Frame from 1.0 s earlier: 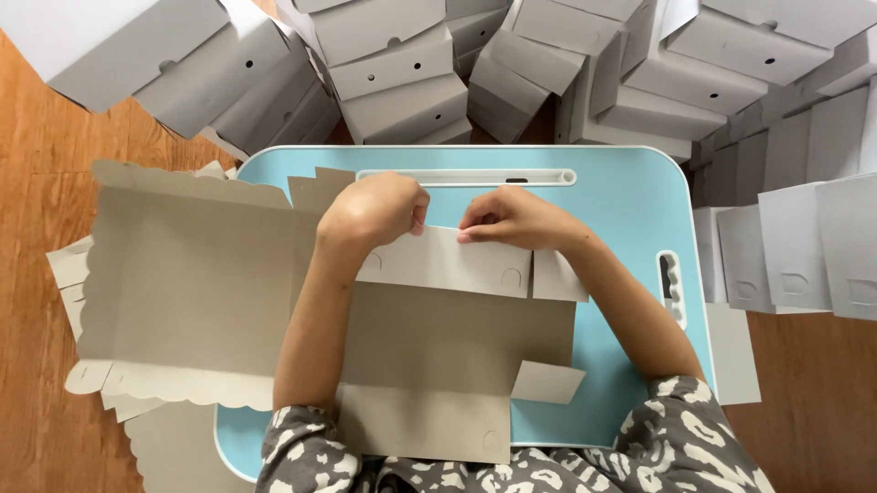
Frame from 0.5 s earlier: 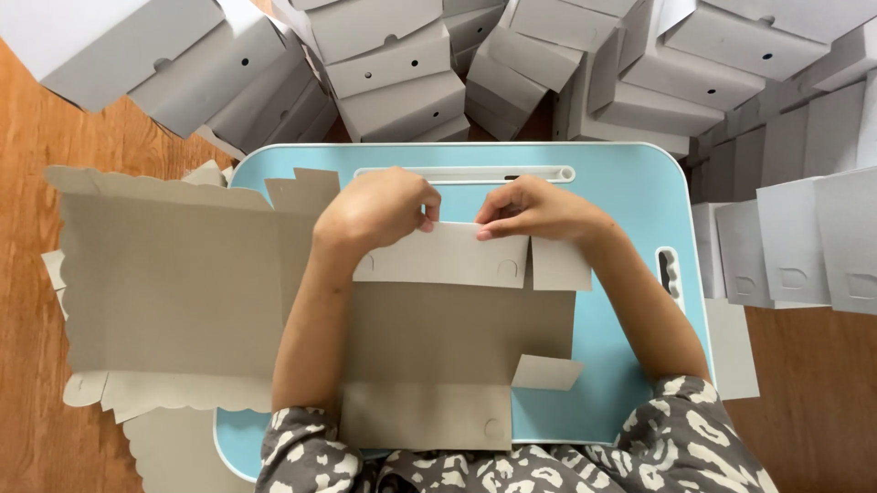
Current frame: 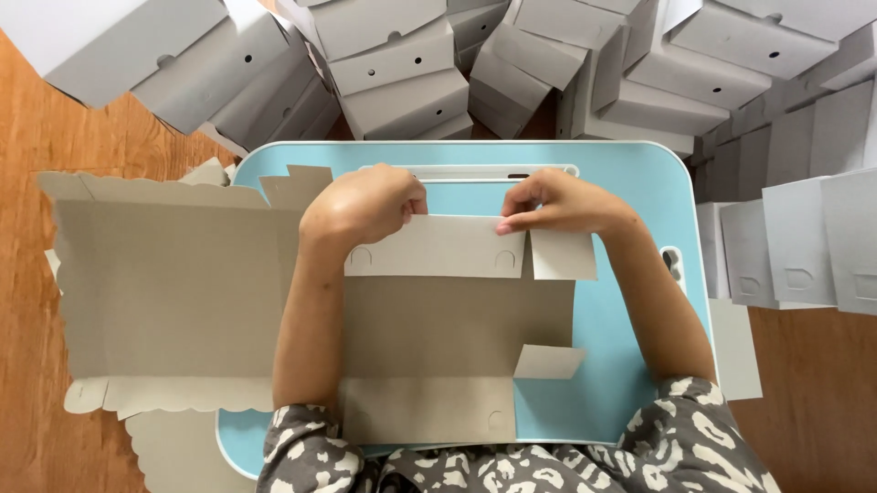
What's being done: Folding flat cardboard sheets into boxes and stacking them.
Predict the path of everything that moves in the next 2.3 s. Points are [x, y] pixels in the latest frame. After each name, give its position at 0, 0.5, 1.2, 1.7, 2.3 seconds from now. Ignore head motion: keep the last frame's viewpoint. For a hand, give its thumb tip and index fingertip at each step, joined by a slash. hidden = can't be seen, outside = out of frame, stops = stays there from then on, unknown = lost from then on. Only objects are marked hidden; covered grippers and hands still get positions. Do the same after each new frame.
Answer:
die-cut cardboard box blank with scalloped lid: [349, 299] [351, 302] [368, 312] [390, 288] [378, 283]
left hand: [405, 218]/[411, 221] [374, 217]/[404, 218] [426, 234]/[443, 240] [458, 236]/[473, 221] [495, 293]/[469, 221]
right hand: [497, 232]/[503, 233] [515, 225]/[518, 235] [495, 256]/[490, 252] [478, 229]/[472, 236] [477, 226]/[452, 203]

